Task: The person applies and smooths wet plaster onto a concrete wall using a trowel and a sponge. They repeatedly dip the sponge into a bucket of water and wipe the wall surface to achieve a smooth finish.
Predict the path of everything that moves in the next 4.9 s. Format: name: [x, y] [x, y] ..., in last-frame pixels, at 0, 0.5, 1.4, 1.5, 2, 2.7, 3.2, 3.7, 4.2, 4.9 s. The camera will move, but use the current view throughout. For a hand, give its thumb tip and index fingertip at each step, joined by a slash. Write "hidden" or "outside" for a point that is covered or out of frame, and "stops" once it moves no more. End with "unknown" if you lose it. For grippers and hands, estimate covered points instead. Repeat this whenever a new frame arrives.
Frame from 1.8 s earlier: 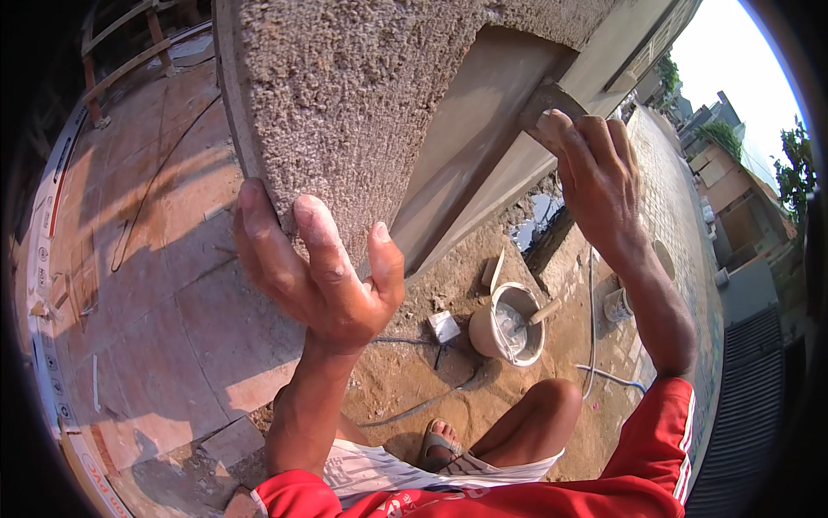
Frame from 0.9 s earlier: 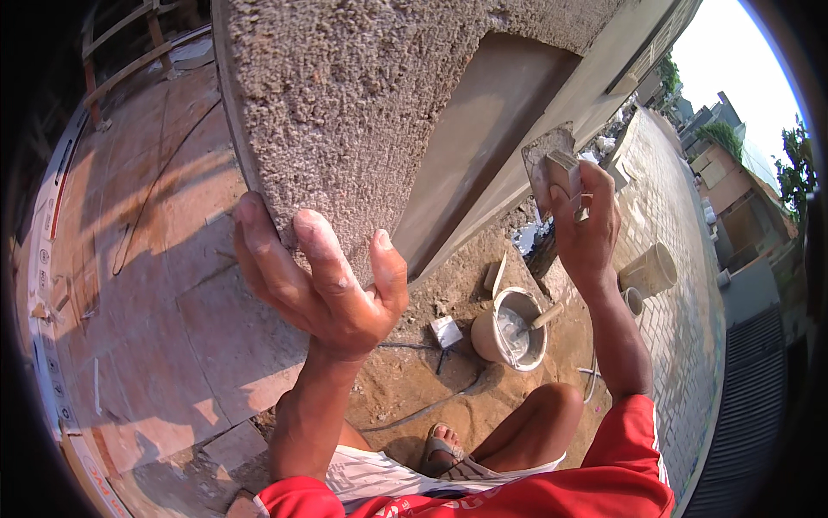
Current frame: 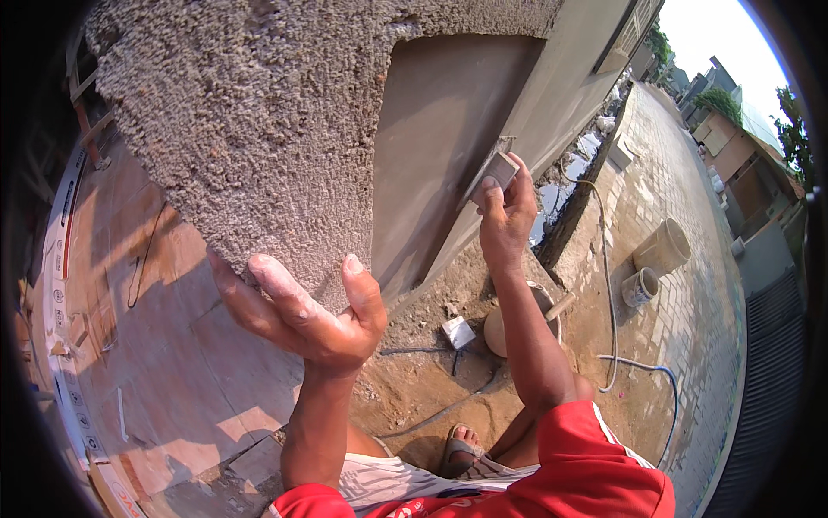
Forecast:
small wooden hand trowel: [492, 175] [484, 166] [524, 102] [520, 84] [534, 209] [496, 152] [539, 124] [535, 147] [481, 244] [451, 173]
left hand: [340, 264]/[252, 253] [326, 258]/[270, 279] [314, 258]/[225, 258] [318, 258]/[223, 256] [338, 261]/[251, 246] [347, 263]/[263, 232] [344, 262]/[254, 241] [327, 264]/[259, 283] [348, 330]/[223, 327] [458, 173]/[434, 130]
right hand: [491, 180]/[507, 156] [486, 181]/[505, 155] [530, 126]/[544, 105] [525, 108]/[540, 87] [539, 231]/[555, 203] [516, 193]/[503, 161] [536, 141]/[567, 103] [532, 159]/[553, 135] [486, 249]/[489, 227] [439, 257]/[424, 258]

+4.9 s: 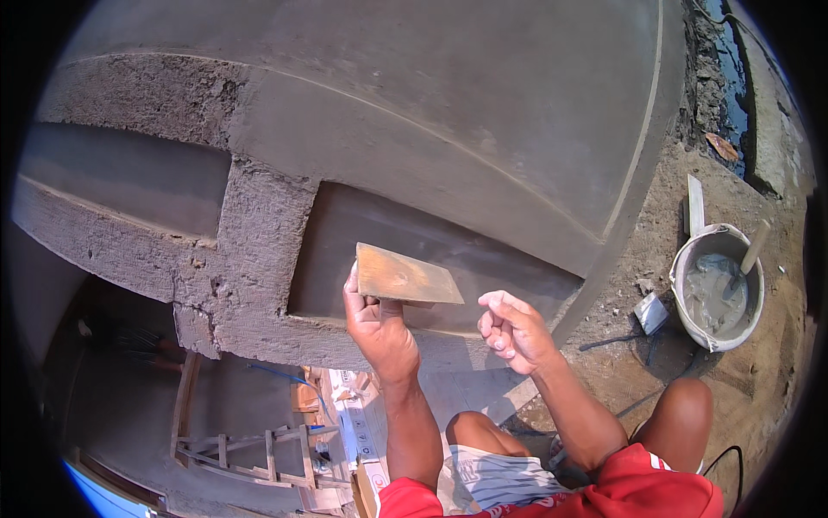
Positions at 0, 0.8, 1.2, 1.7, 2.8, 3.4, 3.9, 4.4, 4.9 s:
small wooden hand trowel: [405, 277] [431, 229] [484, 246] [403, 223] [573, 319] [585, 337] [622, 350] [628, 369] [628, 368]
left hand: [393, 286]/[376, 263] [422, 232]/[410, 213] [481, 253]/[469, 232] [393, 232]/[368, 206] [565, 316]/[568, 305] [576, 339]/[577, 321] [605, 363]/[610, 340] [615, 381]/[617, 356] [568, 382]/[568, 367]
right hand: [496, 299]/[485, 303] [562, 260]/[554, 259] [583, 261]/[571, 257] [617, 256]/[605, 250] [674, 243]/[667, 235] [665, 245]/[661, 238] [597, 169]/[619, 173] [644, 367]/[639, 375] [637, 372]/[640, 376]

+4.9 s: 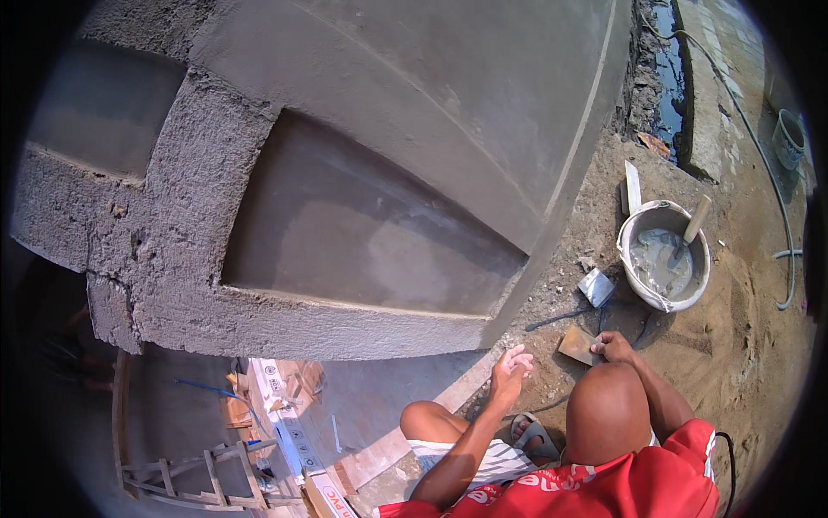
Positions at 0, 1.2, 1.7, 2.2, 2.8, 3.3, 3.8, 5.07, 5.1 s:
grey sponge block: [595, 287] [569, 240] [454, 159] [455, 151] [421, 113] [312, 28] [342, 36] hidden hidden
left hand: [525, 361]/[521, 348] [443, 355]/[414, 334] [289, 328]/[232, 353] [295, 323]/[238, 347] [297, 326]/[242, 347] [303, 325]/[247, 348] [302, 332]/[246, 351] [353, 441]/[368, 433] [357, 440]/[373, 431]
right hand: [591, 346]/[594, 350] [572, 261]/[577, 210] [454, 196]/[451, 148] [454, 186]/[443, 150] [418, 153]/[402, 107] [327, 66]/[295, 17] [351, 76]/[329, 20] unknown

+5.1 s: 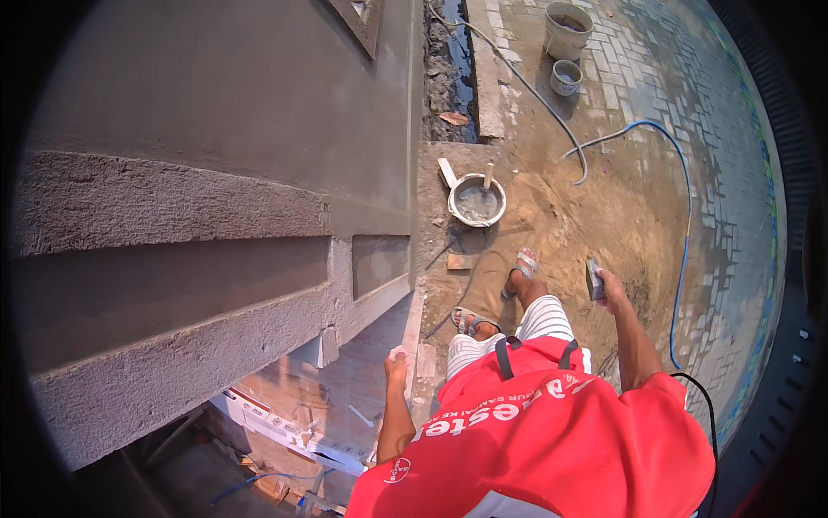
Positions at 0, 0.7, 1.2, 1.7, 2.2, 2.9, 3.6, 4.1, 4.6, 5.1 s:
grey sponge block: [594, 278] [624, 173] [652, 166] [663, 117] [671, 94] [664, 80] [580, 44] [512, 58] [481, 108] [440, 264]
small white water bucket: [565, 78] [565, 78] [565, 78] [565, 78] [565, 78] [566, 81] [552, 119] [534, 196] [500, 257] [460, 285]
left hand: [402, 351]/[402, 347] [456, 290]/[457, 291] [472, 155]/[465, 162] [557, 57]/[554, 63] [581, 92]/[570, 99] [568, 96]/[563, 100] [565, 131]/[558, 141] [554, 197]/[547, 208] [521, 253]/[517, 258] [478, 295]/[472, 299]
right hand: [598, 269]/[593, 276] [627, 167]/[626, 165] [660, 159]/[655, 169] [663, 107]/[661, 117] [669, 85]/[671, 93] [657, 74]/[656, 82] [570, 38]/[570, 44] [512, 57]/[502, 60] [480, 110]/[477, 110] [455, 260]/[428, 261]

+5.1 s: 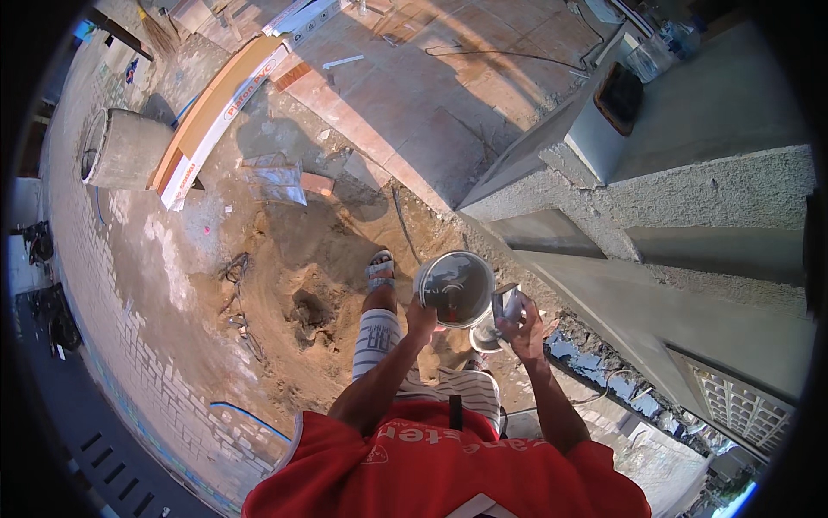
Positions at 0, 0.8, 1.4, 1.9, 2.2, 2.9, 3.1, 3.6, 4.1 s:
grey sponge block: [507, 306] [450, 251] [440, 240] [466, 241] [457, 235] [594, 283] [585, 261] [587, 272] [635, 275]
small white water bucket: [455, 290] [438, 251] [426, 238] [430, 237] stops
left hand: [436, 305]/[431, 292] [419, 264]/[418, 255] [415, 243]/[420, 232] [414, 246]/[414, 238] [411, 239]/[405, 224] [497, 181]/[487, 152] [513, 178]/[498, 153] [510, 177]/[497, 164] [510, 178]/[494, 154]
right hand: [501, 323]/[520, 296] [444, 261]/[458, 244] [436, 246]/[449, 235] [484, 246]/[465, 230] [465, 243]/[462, 229] [577, 275]/[600, 291] [572, 255]/[593, 271] [570, 259]/[587, 272] [617, 263]/[631, 274]

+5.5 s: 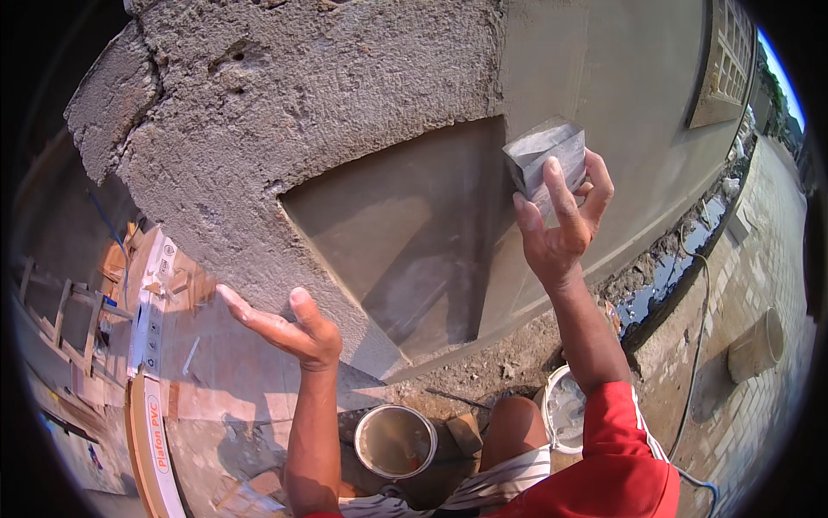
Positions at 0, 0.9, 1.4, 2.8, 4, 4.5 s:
grey sponge block: [545, 162] [557, 174] [567, 82] [512, 242] [539, 191] [529, 276]
right hand: [522, 196]/[544, 161] [538, 184]/[567, 152] [545, 123]/[575, 81] [501, 256]/[514, 239] [514, 220]/[526, 197] [507, 287]/[518, 274]

